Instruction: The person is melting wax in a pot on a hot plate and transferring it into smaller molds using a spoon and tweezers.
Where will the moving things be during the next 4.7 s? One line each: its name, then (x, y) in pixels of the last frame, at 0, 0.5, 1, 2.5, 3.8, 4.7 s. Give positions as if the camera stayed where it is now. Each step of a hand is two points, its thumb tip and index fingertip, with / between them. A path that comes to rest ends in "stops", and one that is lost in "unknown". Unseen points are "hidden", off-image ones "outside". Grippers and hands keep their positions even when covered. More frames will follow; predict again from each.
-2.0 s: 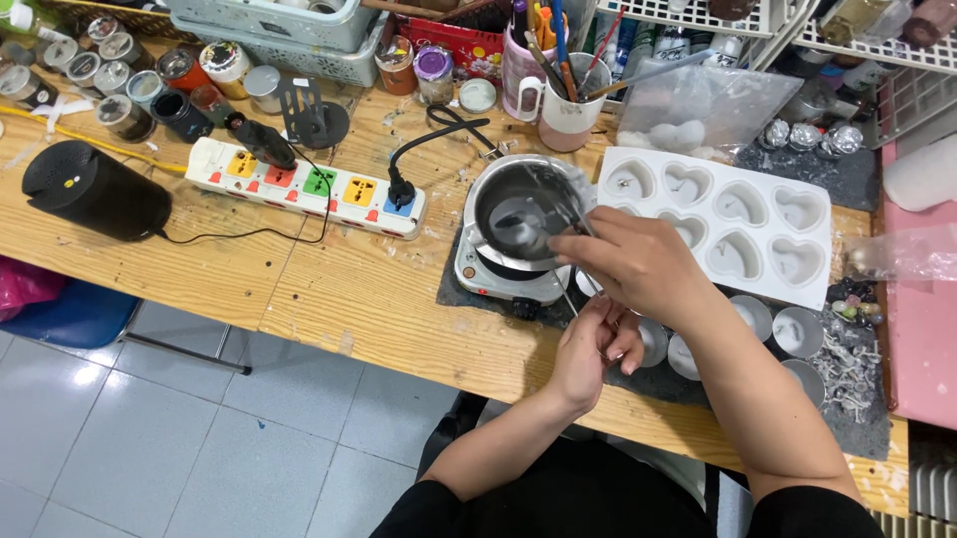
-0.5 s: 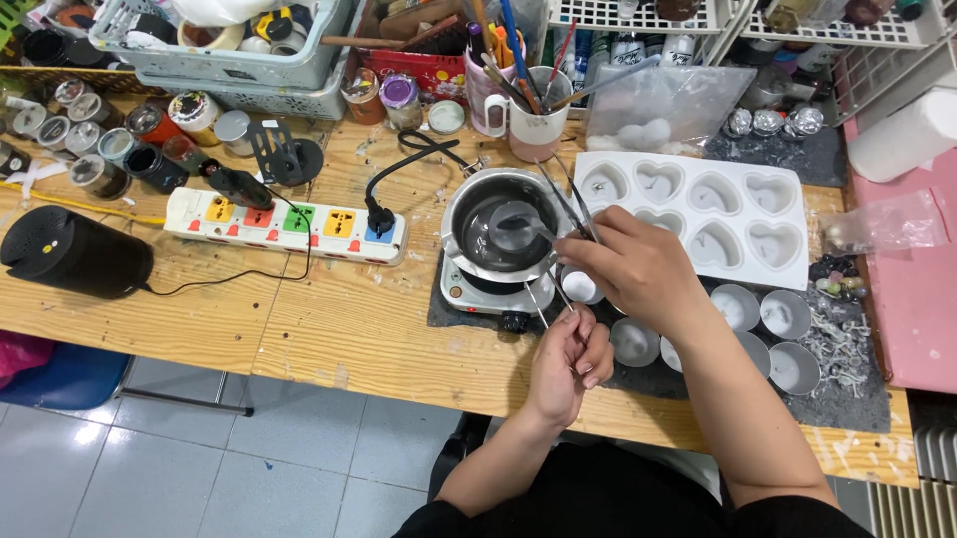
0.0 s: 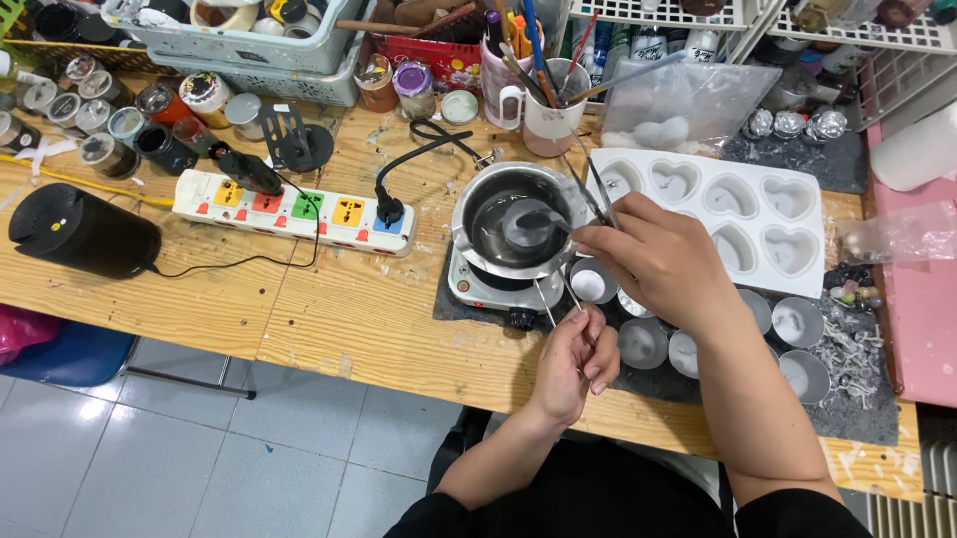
metal tweezers: (595, 196) (588, 195) (604, 200) (611, 194) (583, 202) (618, 205)
right hand: (591, 258)/(582, 238) (583, 261)/(575, 242) (594, 261)/(584, 240) (585, 240)/(586, 234) (565, 255)/(566, 239) (592, 268)/(589, 249)

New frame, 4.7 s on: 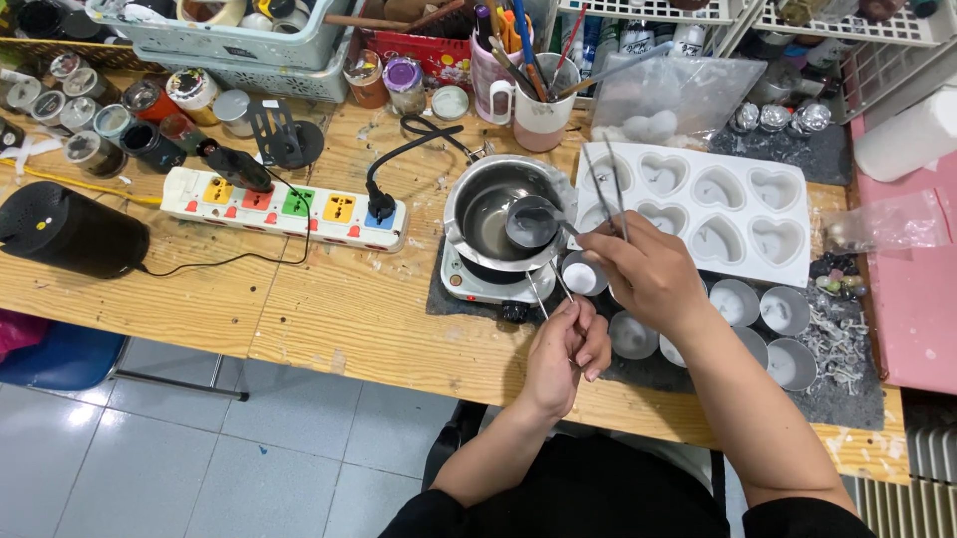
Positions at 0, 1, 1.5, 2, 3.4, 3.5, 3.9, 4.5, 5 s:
metal spoon: (571, 229) (594, 190) (586, 199) (558, 231) (589, 215) (595, 213) (601, 202) (588, 200) (559, 235)
metal tweezers: (612, 194) (658, 161) (640, 162) (589, 191) (644, 182) (652, 181) (661, 177) (642, 179) (579, 204)
small metal cup mold: (531, 223) (541, 206) (529, 215) (527, 223) (536, 227) (536, 224) (540, 212) (532, 215) (531, 225)
right hand: (586, 258)/(583, 238) (619, 192)/(619, 190) (606, 206)/(609, 203) (570, 251)/(569, 235) (607, 209)/(603, 212) (615, 206)/(613, 208) (623, 188)/(623, 193) (612, 204)/(610, 204) (572, 260)/(569, 246)

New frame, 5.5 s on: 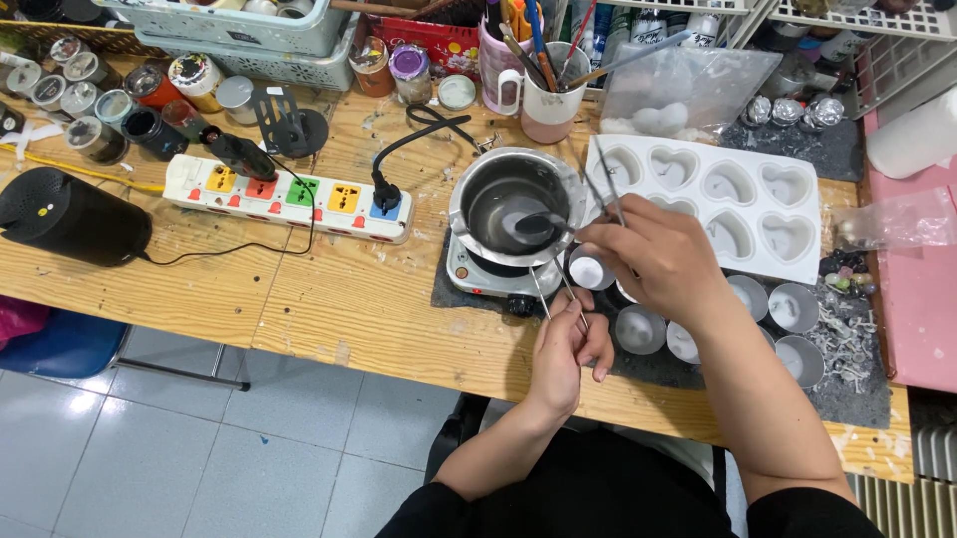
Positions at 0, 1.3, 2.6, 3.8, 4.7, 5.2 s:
metal tweezers: (607, 188) (591, 190) (601, 180) (585, 174) (576, 183) (594, 180)
left hand: (570, 300)/(589, 308) (581, 312)/(603, 319) stops
right hand: (589, 255)/(581, 236) (580, 249)/(575, 227) (590, 250)/(582, 232) (568, 243)/(569, 228) (562, 247)/(564, 229) (573, 243)/(571, 226)

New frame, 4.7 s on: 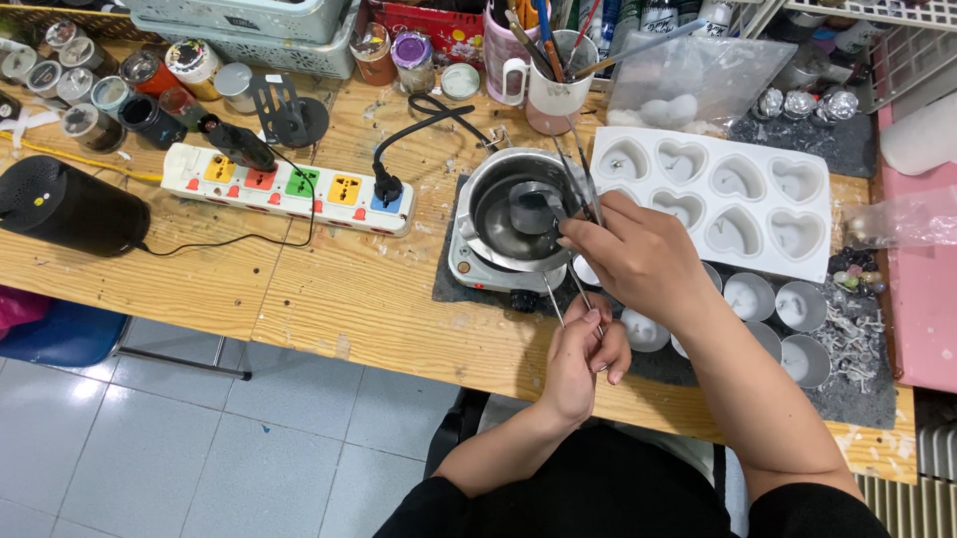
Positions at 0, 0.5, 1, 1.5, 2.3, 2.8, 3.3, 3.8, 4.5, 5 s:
metal spoon: (561, 217) (567, 224) (550, 228) (562, 229) (563, 247) (563, 247) (563, 247) (591, 235) (570, 231) (569, 227)
metal tweezers: (583, 181) (603, 179) (586, 196) (605, 189) (938, 289) (954, 298) (938, 320) stops
small metal cup mold: (532, 208) (528, 215) (516, 211) (523, 213) (523, 220) (523, 220) (523, 220) (537, 233) (530, 231) (533, 225)
left hand: (589, 312)/(609, 318) (591, 312)/(612, 318) (588, 312)/(608, 319) (586, 309)/(600, 330) (575, 295)/(582, 324) (570, 295)/(578, 317) (561, 304)/(574, 316) (567, 317)/(581, 319) stops
right hand: (568, 245)/(570, 227) (579, 241)/(577, 225) (583, 257)/(567, 235) (591, 256)/(581, 233) (901, 304)/(939, 258) (949, 324)/outside (731, 324)/(773, 264) (609, 262)/(613, 246) (582, 247)/(581, 238) (575, 241)/(577, 237)

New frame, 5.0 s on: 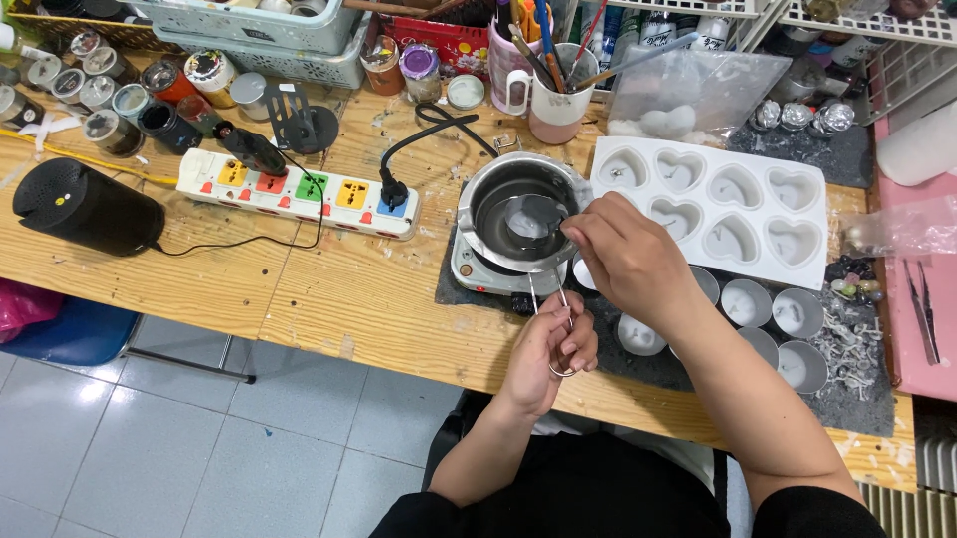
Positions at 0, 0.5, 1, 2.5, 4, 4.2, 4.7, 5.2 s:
metal spoon: (565, 223) (579, 213) (614, 181) (597, 245) (749, 291) (738, 291) (729, 272) (729, 272)
small metal cup mold: (531, 220) (529, 225) (524, 232) (522, 229) (521, 199) stops
left hand: (564, 312)/(577, 314) (564, 312)/(577, 316) (566, 312)/(579, 316) (564, 306)/(575, 311) (551, 300)/(565, 307) stops
right hand: (569, 231)/(570, 227) (604, 201)/(596, 208) (689, 167)/(657, 180) (645, 289)/(644, 271) (750, 326)/(758, 307) (723, 341)/(736, 312) (927, 340)/(942, 334) (929, 339)/(942, 345)

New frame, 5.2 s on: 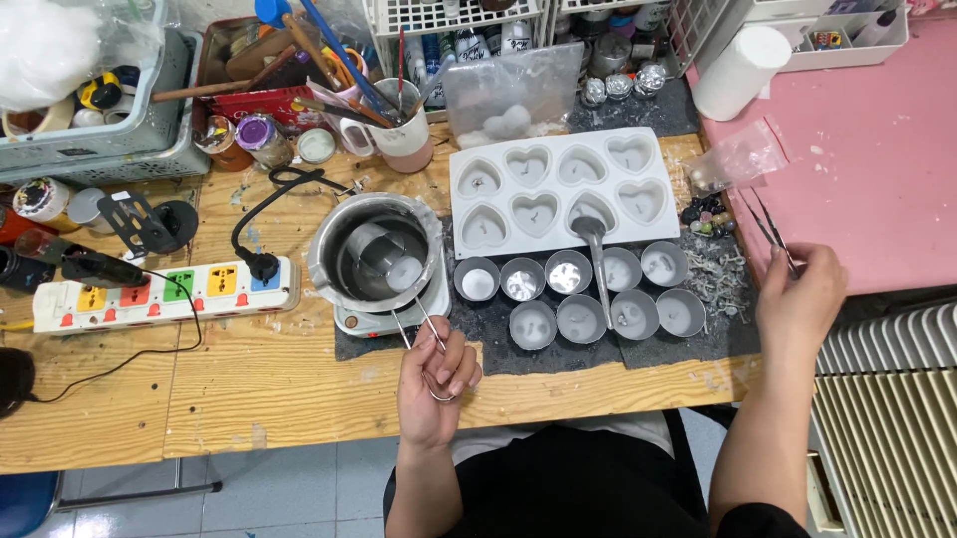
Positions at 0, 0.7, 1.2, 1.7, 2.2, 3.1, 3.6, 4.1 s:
metal tweezers: (770, 233) (519, 243) (482, 251) (451, 259) (467, 284) stops
small metal cup mold: (369, 250) (369, 250) (368, 257) (399, 259) (405, 278) stops
left hand: (428, 337)/(443, 340) (445, 348)/(458, 348) stops
right hand: (777, 257)/(789, 259) (528, 233)/(538, 221) (412, 268)/(387, 262) (481, 280)/(448, 284) (485, 307)/(469, 309) (477, 310)/(471, 319) stops

